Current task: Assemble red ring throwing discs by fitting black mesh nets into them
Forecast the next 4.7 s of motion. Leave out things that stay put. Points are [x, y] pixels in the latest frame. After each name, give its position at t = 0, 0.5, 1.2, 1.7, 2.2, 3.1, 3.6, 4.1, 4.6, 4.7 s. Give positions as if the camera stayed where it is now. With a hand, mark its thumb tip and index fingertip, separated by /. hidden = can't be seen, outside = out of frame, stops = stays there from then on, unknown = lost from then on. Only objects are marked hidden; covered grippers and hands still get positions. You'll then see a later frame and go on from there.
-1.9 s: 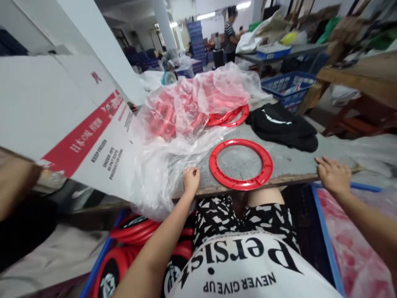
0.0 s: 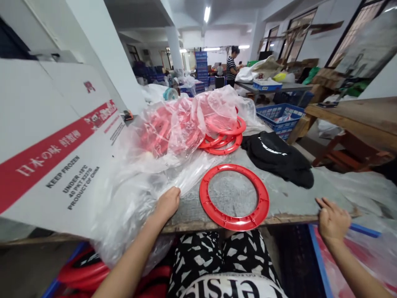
red plastic ring: [234, 196] [233, 194] [225, 200] [225, 203] [226, 204] [225, 200] [221, 212] [218, 211] [224, 218] [223, 216]
black mesh net with white logo: [276, 153] [276, 153] [276, 153] [270, 150] [272, 149] [237, 216] [235, 240] [234, 244] [222, 214] [222, 212]
left hand: [175, 195]/[178, 197] [209, 193]/[205, 181] [199, 198]/[196, 184] [199, 196]/[197, 185] [199, 196]/[197, 184] [211, 203]/[212, 194] [206, 214]/[208, 203] [225, 234]/[224, 235] [211, 190]/[212, 189] [212, 188]/[214, 186]
right hand: [320, 208]/[314, 199] [260, 196]/[267, 185] [256, 199]/[258, 191] [266, 143]/[268, 142] [280, 126]/[279, 127] [230, 189]/[234, 191] [227, 216]/[234, 217] [239, 221]/[238, 226] [220, 185]/[221, 187] [220, 183]/[220, 184]

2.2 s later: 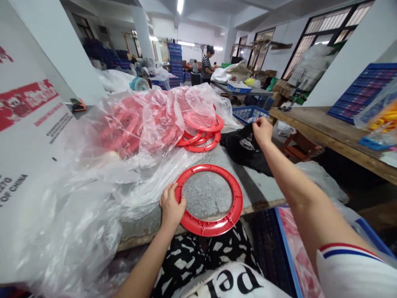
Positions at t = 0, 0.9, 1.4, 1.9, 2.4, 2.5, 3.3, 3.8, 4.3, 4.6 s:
red plastic ring: [208, 199] [207, 196] [205, 208] [204, 208] [207, 214] [206, 212] [207, 216] stops
black mesh net with white logo: [248, 144] [220, 212] [222, 237] [223, 242] [206, 209] [205, 207] [205, 199] stops
left hand: [180, 195]/[178, 183] [193, 201]/[194, 191] [190, 213]/[191, 201] [212, 230]/[211, 231] [193, 187]/[194, 186] [194, 186]/[195, 183] [196, 175]/[197, 176] [195, 175]/[196, 177] stops
right hand: [255, 123]/[255, 124] [213, 184]/[217, 186] [212, 212]/[218, 211] [226, 215]/[225, 220] [202, 181]/[203, 183] [202, 179]/[202, 181] [202, 175]/[202, 175] stops

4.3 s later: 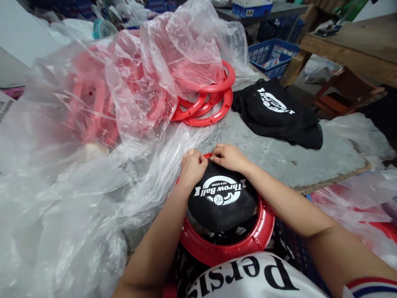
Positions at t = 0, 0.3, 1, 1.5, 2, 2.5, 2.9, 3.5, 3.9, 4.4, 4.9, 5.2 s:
red plastic ring: [225, 210] [225, 211] [219, 187] [219, 189] [219, 191] [220, 193] [221, 193] [220, 193] [220, 194] [221, 197] [218, 192] [224, 205]
black mesh net with white logo: [221, 196] [222, 196] [216, 179] [216, 181] [216, 183] [218, 185] [219, 187] [219, 188] [220, 188] [220, 191] [218, 185] [224, 200]
left hand: [203, 160]/[204, 163] [201, 160]/[203, 163] [200, 148]/[201, 148] [221, 203]/[224, 200] [226, 207]/[227, 206] [225, 206]/[227, 207] [228, 217]/[231, 216] [229, 227]/[231, 232] [230, 229]/[233, 233] [232, 231]/[235, 231] [193, 209]/[190, 199] [230, 267]/[223, 256]
right hand: [211, 157]/[213, 161] [213, 157]/[213, 161] [215, 148]/[213, 146] [233, 205]/[232, 204] [230, 203]/[231, 205] [231, 206]/[232, 207] [235, 216]/[237, 219] [237, 223]/[240, 226] [238, 223]/[242, 226] [243, 224]/[241, 223] [250, 193]/[249, 194] [238, 175]/[234, 172]

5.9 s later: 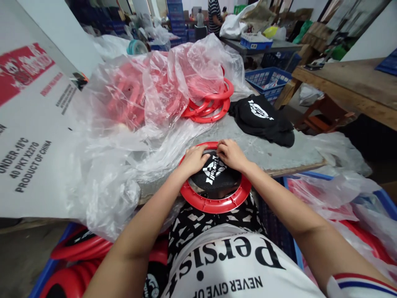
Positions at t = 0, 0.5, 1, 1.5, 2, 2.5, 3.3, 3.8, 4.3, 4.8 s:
red plastic ring: [215, 177] [215, 178] [214, 180] [213, 180] [213, 179] [208, 163] stops
black mesh net with white logo: [215, 171] [215, 171] [214, 172] [214, 173] [214, 172] [207, 158] stops
left hand: [207, 155]/[209, 148] [210, 152]/[210, 148] [207, 146]/[208, 148] [205, 145]/[206, 147] [205, 144]/[206, 146] [199, 133]/[199, 133] [212, 174]/[213, 172] [213, 173]/[214, 175] [214, 183]/[216, 186] [214, 185]/[216, 188]
right hand: [218, 153]/[216, 154] [215, 148]/[214, 145] [212, 147]/[213, 148] [213, 145]/[213, 147] [214, 144]/[213, 146] [219, 152]/[216, 153] [216, 169]/[217, 173] [218, 172]/[218, 172] [219, 182]/[221, 184] [219, 182]/[222, 185]

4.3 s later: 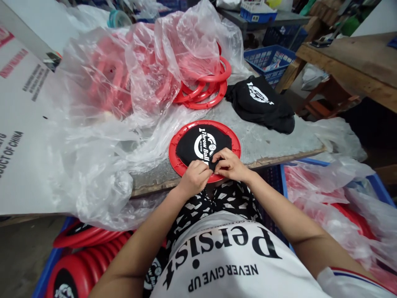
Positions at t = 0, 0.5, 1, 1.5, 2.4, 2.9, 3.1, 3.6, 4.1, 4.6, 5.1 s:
red plastic ring: [205, 151] [205, 151] [205, 151] [205, 151] [217, 164] [219, 177] [218, 186] stops
black mesh net with white logo: [204, 147] [204, 146] [204, 146] [205, 146] [215, 160] [218, 173] [217, 181] stops
left hand: [210, 173]/[212, 176] [209, 174]/[212, 178] [209, 174]/[209, 178] [195, 167]/[199, 167] [206, 134]/[208, 134] [210, 152]/[210, 148] [209, 157]/[210, 156] [211, 150]/[212, 152] stops
right hand: [215, 171]/[216, 173] [215, 171]/[218, 174] [215, 170]/[218, 174] [228, 158]/[225, 157] [227, 130]/[226, 131] [227, 139]/[223, 138] [223, 143]/[219, 141] [219, 150]/[218, 150] stops

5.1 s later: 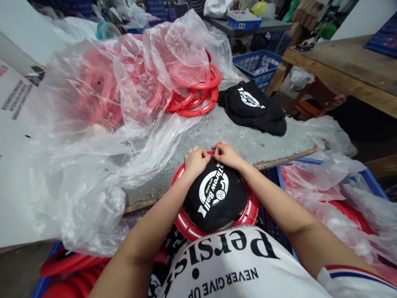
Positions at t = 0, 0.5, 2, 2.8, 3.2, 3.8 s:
left hand: [207, 156]/[207, 159] [203, 162]/[203, 162] [196, 158]/[199, 160] [200, 160]/[202, 162] [199, 159]/[201, 161] [197, 158]/[200, 159]
right hand: [216, 156]/[215, 156] [215, 157]/[210, 157] [210, 154]/[211, 158] [209, 156]/[208, 156] [207, 159]/[209, 160] [207, 157]/[208, 159]

